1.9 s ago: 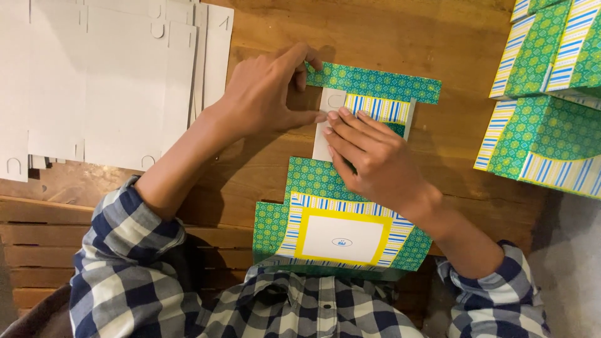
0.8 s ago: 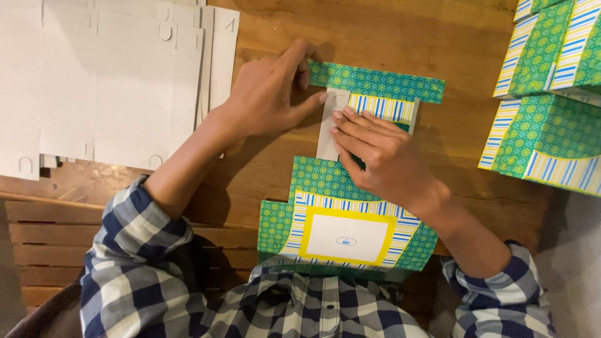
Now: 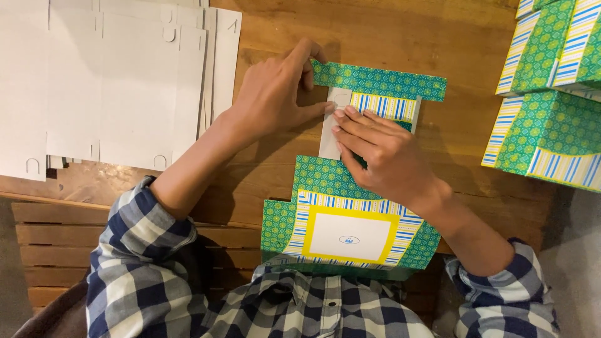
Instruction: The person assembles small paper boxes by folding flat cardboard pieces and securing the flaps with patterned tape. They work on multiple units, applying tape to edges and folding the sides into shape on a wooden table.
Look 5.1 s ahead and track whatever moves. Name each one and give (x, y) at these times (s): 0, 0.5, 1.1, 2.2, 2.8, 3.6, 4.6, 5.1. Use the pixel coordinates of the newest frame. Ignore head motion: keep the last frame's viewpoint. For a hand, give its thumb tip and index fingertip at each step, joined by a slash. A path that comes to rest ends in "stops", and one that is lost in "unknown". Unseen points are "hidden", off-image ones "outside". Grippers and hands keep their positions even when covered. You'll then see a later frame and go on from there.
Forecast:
flat cardboard box blank with green patterned side: (352, 176) (352, 176) (352, 175) (352, 176) (352, 175) (355, 179) (472, 258) (398, 192)
left hand: (331, 107)/(317, 66) (328, 133)/(321, 70) (320, 145)/(327, 65) (327, 109)/(318, 64) (322, 140)/(324, 71) (317, 156)/(328, 50) (356, 146)/(381, 73) (328, 106)/(356, 76)
right hand: (339, 141)/(331, 127) (340, 139)/(332, 129) (340, 139)/(332, 130) (338, 139)/(330, 128) (339, 140)/(330, 127) (342, 120)/(354, 113) (581, 197)/(585, 130) (477, 125)/(478, 129)

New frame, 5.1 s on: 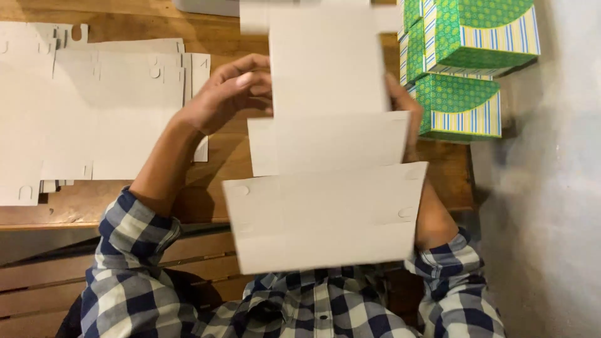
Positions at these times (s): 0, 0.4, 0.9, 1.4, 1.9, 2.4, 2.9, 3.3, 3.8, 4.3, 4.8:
flat cardboard box blank with green patterned side: (329, 150) (303, 165) (303, 156) (303, 145) (301, 148) stops
left hand: (253, 80)/(274, 69) (264, 96)/(229, 60) (325, 153)/(329, 113) (326, 144)/(327, 97) (326, 145)/(324, 102) (326, 144)/(324, 102) (327, 144)/(324, 101) (327, 144)/(324, 102) (327, 145)/(324, 102) (324, 143)/(324, 102) (269, 111)/(254, 55)
right hand: (372, 95)/(375, 99) (349, 107)/(365, 120) (340, 103)/(350, 113) (330, 105)/(329, 104) (328, 82)/(343, 77) (330, 96)/(344, 80) (333, 112)/(341, 86) (332, 123)/(340, 89) (333, 114)/(339, 87) (329, 95)/(338, 70) (332, 122)/(321, 95)

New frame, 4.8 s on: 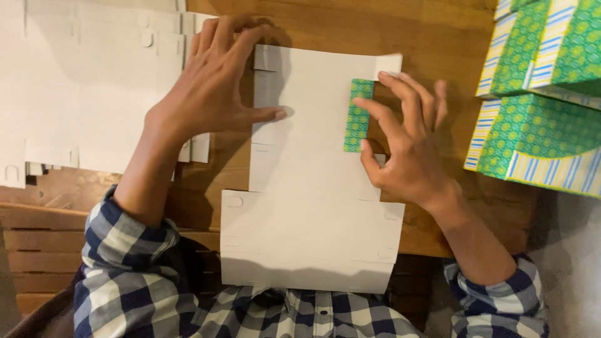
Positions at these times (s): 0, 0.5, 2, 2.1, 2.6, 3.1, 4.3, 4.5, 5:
left hand: (283, 115)/(271, 34) (284, 121)/(257, 43) (281, 87)/(279, 68) (285, 85)/(277, 68) (269, 101)/(259, 102) (286, 117)/(291, 109) (285, 99)/(270, 66) (283, 111)/(272, 72) (272, 143)/(276, 84)
right hand: (366, 142)/(358, 105) (363, 160)/(325, 128) (307, 158)/(299, 120) (307, 157)/(297, 121) (306, 153)/(296, 115) (308, 154)/(306, 107) (305, 153)/(294, 124) stops

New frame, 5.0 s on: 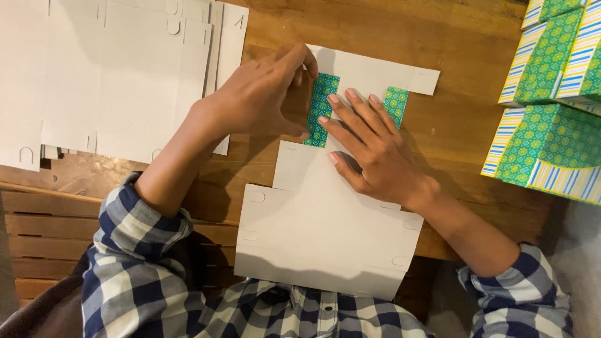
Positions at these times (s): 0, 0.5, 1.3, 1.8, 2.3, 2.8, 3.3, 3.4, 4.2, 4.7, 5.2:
flat cardboard box blank with green patterned side: (336, 176) (340, 186) (349, 192) (355, 189) (355, 186) (353, 182) (353, 179) stops
left hand: (297, 139)/(307, 78) (308, 156)/(327, 74) (314, 141)/(354, 97) (374, 212)/(402, 144) (373, 208)/(411, 166) (373, 210)/(404, 171) (372, 210)/(410, 163) (373, 209)/(398, 177) (383, 199)/(381, 187) stops
right hand: (332, 151)/(322, 120) (352, 143)/(342, 131) (421, 171)/(434, 141) (411, 227)/(421, 204) (423, 223)/(418, 208) (399, 220)/(395, 205) (387, 213)/(380, 199) (387, 211)/(380, 199) (393, 196)/(414, 203) (402, 170)/(428, 175) (406, 164)/(426, 164)

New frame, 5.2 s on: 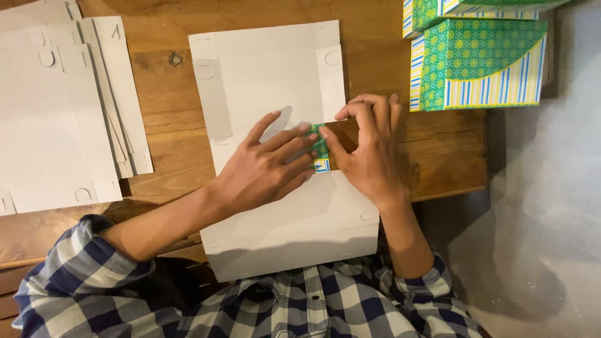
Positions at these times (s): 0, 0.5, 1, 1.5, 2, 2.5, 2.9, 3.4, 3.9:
flat cardboard box blank with green patterned side: (279, 155) (280, 155) (280, 155) (279, 155) (280, 158) (279, 159) (278, 164) (268, 172) (268, 165)
left hand: (315, 168)/(313, 155) (314, 169)/(309, 162) (314, 168)/(310, 162) (311, 169)/(309, 161) (312, 171)/(310, 161) (311, 172)/(308, 164) (307, 178)/(310, 164) (273, 146)/(279, 128) (256, 209)/(195, 176)
right hand: (324, 127)/(341, 120) (326, 171)/(343, 158) (324, 143)/(346, 129) (320, 132)/(344, 116) (324, 163)/(343, 146) (327, 169)/(344, 151) (322, 145)/(342, 128) (295, 180)/(291, 159) (279, 186)/(279, 156)

